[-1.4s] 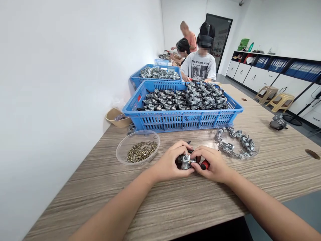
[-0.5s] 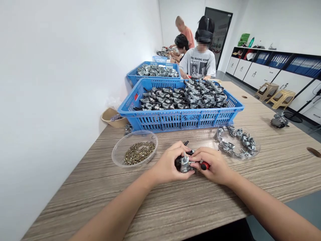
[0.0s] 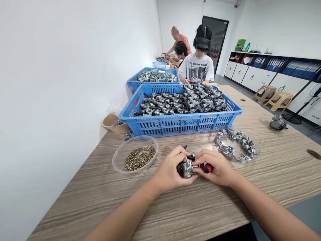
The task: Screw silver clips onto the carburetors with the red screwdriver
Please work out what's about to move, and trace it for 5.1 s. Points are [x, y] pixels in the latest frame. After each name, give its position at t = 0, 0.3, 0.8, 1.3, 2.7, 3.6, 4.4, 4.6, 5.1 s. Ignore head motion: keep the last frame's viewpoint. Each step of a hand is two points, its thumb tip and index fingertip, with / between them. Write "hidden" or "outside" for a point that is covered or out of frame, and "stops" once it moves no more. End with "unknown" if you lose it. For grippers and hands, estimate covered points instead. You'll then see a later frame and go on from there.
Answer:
black and silver carburetor: [187, 168] [189, 165] [186, 162] [187, 160] [188, 164] stops
red screwdriver: [207, 168] [232, 149] [211, 119] [204, 118] hidden [204, 133] [202, 137] [199, 145] [198, 139]
left hand: [195, 176]/[188, 168] [198, 175]/[191, 162] [195, 167]/[190, 162] [194, 162]/[190, 161] [199, 166]/[192, 166] [199, 167]/[196, 165] [199, 168]/[195, 167] [198, 168]/[197, 162] [198, 169]/[193, 164]
right hand: [194, 170]/[193, 167] [217, 146]/[216, 142] [220, 101]/[209, 121] [215, 101]/[205, 122] [207, 119]/[202, 138] [212, 118]/[203, 133] [203, 136]/[193, 147] [202, 145]/[190, 151] [198, 148]/[180, 141]

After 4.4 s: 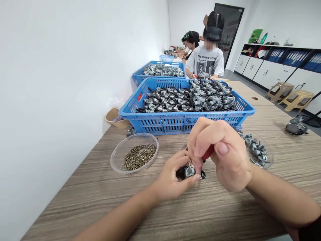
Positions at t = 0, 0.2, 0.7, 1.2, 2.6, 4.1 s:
red screwdriver: [208, 153] [203, 161] [202, 152] [209, 159] [211, 153] [203, 151]
left hand: [201, 177]/[197, 175] [201, 177]/[199, 169] [200, 177]/[195, 171] [200, 179]/[188, 172] [199, 175]/[187, 170] [198, 188]/[197, 169]
right hand: [209, 153]/[195, 165] [207, 163]/[190, 168] [202, 164]/[178, 154] [216, 167]/[183, 151] [214, 158]/[208, 159] [192, 151]/[190, 147]

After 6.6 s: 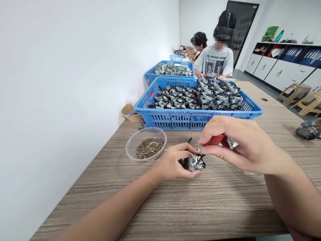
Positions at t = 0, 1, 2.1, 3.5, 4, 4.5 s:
red screwdriver: [213, 142] [216, 142] [214, 144] [213, 133] [212, 137] [216, 139]
right hand: [205, 149]/[203, 147] [221, 145]/[211, 144] [202, 146]/[214, 143] [209, 132]/[208, 134] [200, 142]/[207, 141] [210, 140]/[215, 145]

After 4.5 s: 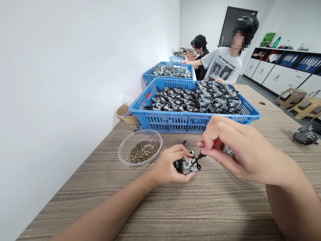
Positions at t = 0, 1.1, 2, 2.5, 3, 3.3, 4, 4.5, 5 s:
red screwdriver: [213, 146] [205, 149] [206, 159] [209, 146] [212, 144] [208, 148] [212, 146] [208, 146] [211, 147]
right hand: [207, 147]/[212, 152] [212, 150]/[188, 146] [207, 159]/[196, 162] [200, 151]/[207, 149] [209, 145]/[211, 148] [195, 154]/[200, 154] [193, 146]/[206, 143] [204, 153]/[197, 148] [208, 155]/[203, 150]

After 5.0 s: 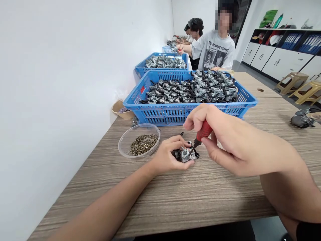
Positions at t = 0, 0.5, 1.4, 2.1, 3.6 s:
right hand: [200, 141]/[194, 137] [185, 135]/[196, 130] [203, 134]/[195, 133] [190, 134]/[201, 130] [198, 142]/[202, 137]

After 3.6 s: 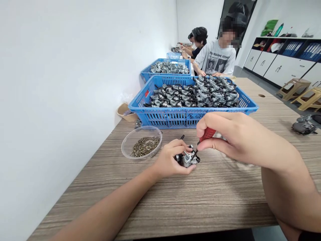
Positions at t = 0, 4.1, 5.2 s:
red screwdriver: [206, 137] [284, 206] hidden
left hand: [194, 164]/[192, 154] [231, 143]/[230, 146] [162, 152]/[166, 148]
right hand: [198, 145]/[202, 141] [265, 199]/[266, 199] [209, 141]/[209, 144]

